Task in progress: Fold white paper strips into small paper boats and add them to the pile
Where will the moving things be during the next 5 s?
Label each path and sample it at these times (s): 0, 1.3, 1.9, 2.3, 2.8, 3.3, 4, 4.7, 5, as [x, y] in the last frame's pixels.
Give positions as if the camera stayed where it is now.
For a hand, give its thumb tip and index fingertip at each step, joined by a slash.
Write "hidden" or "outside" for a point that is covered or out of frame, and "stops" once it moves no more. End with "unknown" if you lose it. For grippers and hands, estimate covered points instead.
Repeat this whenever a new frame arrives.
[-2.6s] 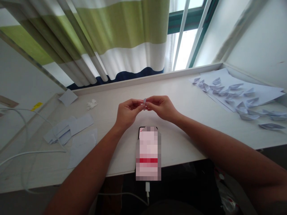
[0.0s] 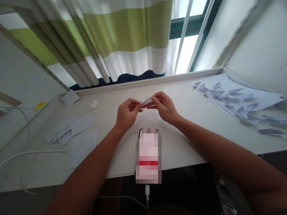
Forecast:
small white paper boat: [147, 102] [147, 103] [211, 106] [254, 128] [226, 96] hidden hidden hidden hidden
white paper slip: [83, 149] [83, 149] [83, 149] [83, 149] [83, 149] [83, 149] [79, 158] [61, 158] [60, 145]
left hand: [146, 104]/[141, 105] [147, 103]/[145, 104] [212, 106]/[203, 102] [241, 126]/[240, 130] [220, 98]/[220, 100] [202, 94]/[200, 96] [68, 177]/[70, 162] [60, 167]/[59, 155] [63, 154]/[51, 145]
right hand: [150, 97]/[153, 99] [149, 98]/[147, 101] [206, 105]/[203, 101] [259, 126]/[253, 126] [224, 98]/[222, 99] [209, 95]/[206, 96] [81, 169]/[81, 154] [75, 146]/[79, 149] [63, 135]/[66, 138]

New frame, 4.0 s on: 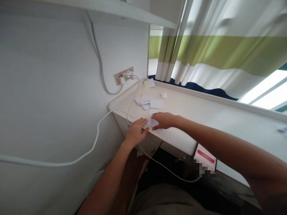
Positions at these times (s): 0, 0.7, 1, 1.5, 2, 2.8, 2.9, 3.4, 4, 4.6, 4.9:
white paper slip: [152, 122] [147, 116] [157, 109] [228, 112] [228, 122] [233, 121] [233, 121] [231, 123] [232, 122] [228, 120] [228, 121]
left hand: [147, 128]/[148, 121] [147, 120]/[146, 113] [156, 114]/[150, 106] [232, 113]/[218, 114] [222, 118]/[222, 118] [231, 122]/[223, 122] [230, 122]/[224, 123] [231, 124]/[223, 124] [232, 121]/[224, 122] [230, 119]/[221, 120] [231, 121]/[221, 120]
right hand: [152, 129]/[151, 120] [156, 114]/[154, 117] [161, 105]/[160, 107] [233, 112]/[230, 115] [236, 121]/[232, 121] [236, 122]/[236, 123] [235, 121]/[234, 123] [239, 120]/[229, 124] [238, 121]/[227, 127] [227, 121]/[229, 133] [236, 121]/[227, 121]

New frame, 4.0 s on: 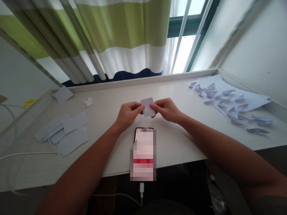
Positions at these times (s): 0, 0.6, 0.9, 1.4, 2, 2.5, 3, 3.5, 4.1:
white paper slip: [148, 107] [146, 106] [146, 107] [147, 109] [147, 110] [148, 112] [148, 113] [145, 108] [143, 111]
right hand: [148, 105]/[150, 113] [145, 109]/[155, 117] [149, 105]/[148, 106] [150, 106]/[148, 104] [148, 109]/[147, 106] [148, 108]/[149, 112] [147, 106]/[151, 114] [148, 109]/[145, 108] [147, 115]/[143, 108]

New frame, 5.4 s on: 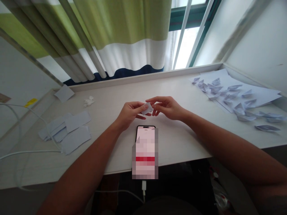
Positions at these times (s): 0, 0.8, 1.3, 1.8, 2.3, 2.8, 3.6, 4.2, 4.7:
white paper slip: [147, 108] [150, 105] [153, 105] [154, 107] [152, 106] [149, 103] [151, 99] [153, 100] [154, 101]
left hand: [152, 105]/[149, 108] [151, 103]/[151, 105] [156, 110]/[156, 108] [155, 112]/[155, 112] [153, 105]/[154, 109] [148, 102]/[146, 101] [151, 106]/[148, 104] [153, 107]/[149, 105] [156, 106]/[148, 103]
right hand: [150, 107]/[144, 103] [149, 103]/[148, 104] [148, 106]/[150, 104] [149, 108]/[150, 107] [148, 103]/[150, 106] [148, 105]/[152, 109] [148, 102]/[151, 104] [148, 104]/[152, 103] [149, 104]/[154, 98]

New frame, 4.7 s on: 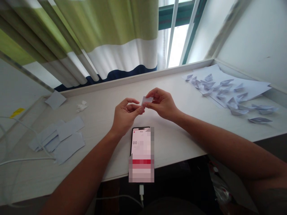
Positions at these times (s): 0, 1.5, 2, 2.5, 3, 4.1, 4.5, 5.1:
white paper slip: [147, 102] [143, 101] [142, 103] [146, 108] [143, 106] [140, 107] [141, 110] [139, 112]
left hand: [148, 107]/[140, 105] [147, 107]/[147, 111] [149, 108]/[145, 111] [146, 112]/[143, 116] [141, 104]/[135, 100] [143, 105]/[139, 106] [145, 108]/[142, 108] [143, 106]/[139, 107]
right hand: [141, 105]/[147, 99] [141, 102]/[147, 109] [139, 105]/[145, 109] [140, 111]/[146, 112] [138, 111]/[143, 110] [138, 110]/[139, 107] [137, 112]/[145, 110] [140, 116]/[140, 113]

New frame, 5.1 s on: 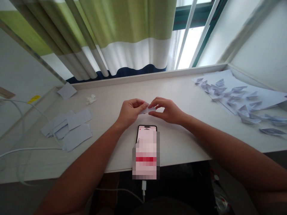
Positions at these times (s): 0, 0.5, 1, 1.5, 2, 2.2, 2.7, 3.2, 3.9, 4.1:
white paper slip: [148, 110] [148, 103] [150, 102] [151, 103] [149, 103] [150, 103] [148, 104] [149, 105] [150, 109] [149, 108]
left hand: [153, 104]/[148, 105] [153, 108]/[149, 101] [151, 103]/[147, 104] [154, 107]/[148, 99] [154, 109]/[145, 104] [154, 107]/[146, 107] [152, 107]/[147, 100] [153, 109]/[150, 103] [152, 107]/[153, 109] [154, 107]/[151, 110]
right hand: [148, 114]/[148, 111] [152, 101]/[155, 104] [150, 101]/[155, 102] [149, 108]/[151, 102] [151, 107]/[151, 109] [150, 106]/[153, 106] [150, 106]/[152, 101] [149, 108]/[149, 105] [151, 106]/[152, 111] [150, 106]/[151, 107]

